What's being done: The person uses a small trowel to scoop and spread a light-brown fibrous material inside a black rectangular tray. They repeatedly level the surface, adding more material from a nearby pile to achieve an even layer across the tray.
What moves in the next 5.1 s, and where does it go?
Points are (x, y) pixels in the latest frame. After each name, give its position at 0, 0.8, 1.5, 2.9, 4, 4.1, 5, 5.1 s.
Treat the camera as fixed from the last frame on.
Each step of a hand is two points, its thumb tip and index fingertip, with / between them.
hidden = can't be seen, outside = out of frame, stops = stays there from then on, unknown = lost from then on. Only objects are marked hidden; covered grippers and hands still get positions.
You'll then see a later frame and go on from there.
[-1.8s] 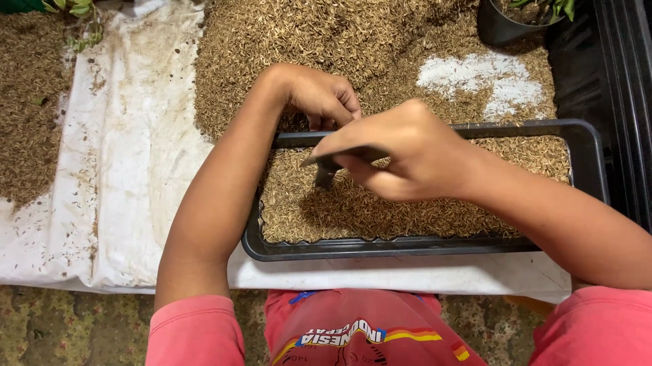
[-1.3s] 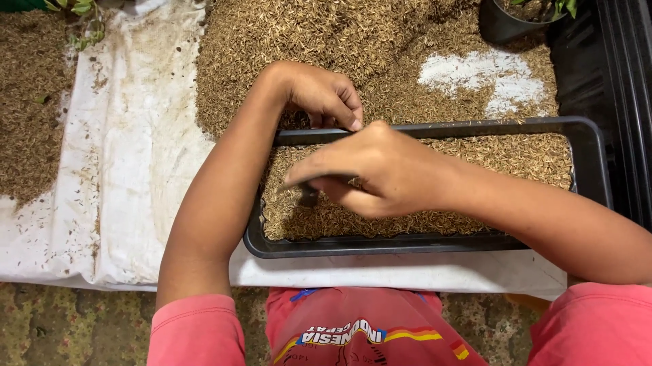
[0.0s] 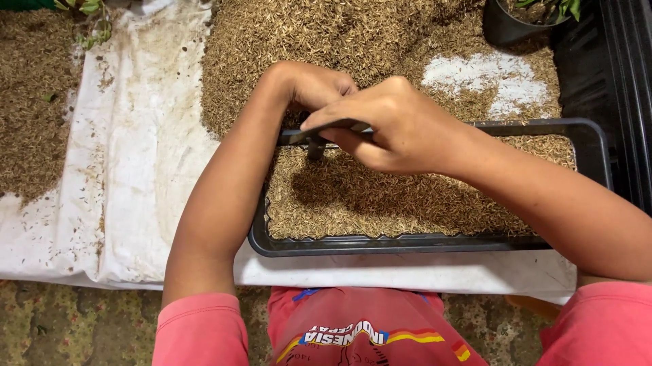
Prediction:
small dark garden trowel: (324, 130) (295, 186) (321, 159) (480, 47) (472, 75) (476, 68) (344, 145) (338, 129)
left hand: (352, 131)/(342, 135) (355, 132)/(349, 137) (354, 132)/(350, 139) (358, 132)/(343, 133) (361, 121)/(348, 131) (359, 112)/(355, 128) (359, 86)/(358, 121) (352, 84)/(360, 108)
right hand: (334, 130)/(306, 128) (297, 186)/(269, 189) (323, 160)/(301, 155) (505, 63)/(510, 67) (486, 88)/(494, 94) (494, 85)/(503, 93) (377, 152)/(387, 145) (388, 136)/(401, 129)

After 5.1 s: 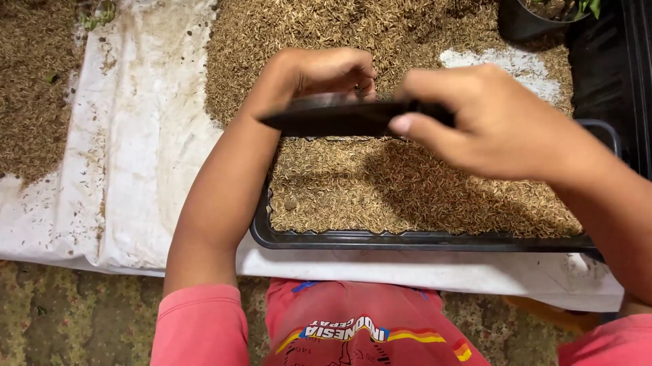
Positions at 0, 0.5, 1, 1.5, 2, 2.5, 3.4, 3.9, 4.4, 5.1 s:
small dark garden trowel: (346, 118) (376, 87) (311, 131) (292, 128) (322, 153) (305, 109) (284, 175) (324, 144) (296, 178) (266, 191)
left hand: (362, 73)/(369, 99) (384, 76)/(377, 111) (372, 81)/(361, 99) (377, 81)/(365, 104) (371, 84)/(364, 114) (370, 78)/(358, 89) (369, 84)/(366, 117) (370, 83)/(364, 111) (368, 85)/(367, 118) (367, 84)/(365, 117)
right hand: (397, 128)/(412, 121) (358, 120)/(352, 118) (324, 140)/(311, 142) (293, 142)/(302, 149) (335, 154)/(303, 156) (312, 123)/(296, 127) (290, 177)/(267, 178) (333, 147)/(323, 152) (318, 174)/(277, 175) (283, 182)/(258, 186)

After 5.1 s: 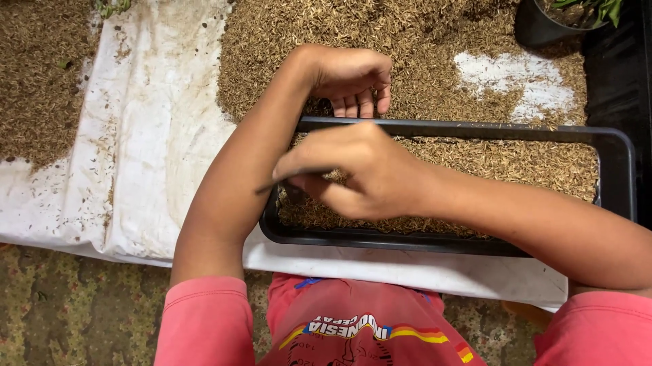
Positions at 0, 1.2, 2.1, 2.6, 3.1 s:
small dark garden trowel: (285, 183) (313, 132) (315, 177) (344, 182) (370, 140)
left hand: (386, 82)/(381, 114) (383, 66)/(377, 96) (383, 92)/(383, 120) (383, 96)/(381, 122) (384, 99)/(378, 119)
right hand: (303, 174)/(278, 177) (323, 128)/(291, 126) (320, 176)/(296, 175) (361, 177)/(325, 176) (376, 142)/(357, 141)

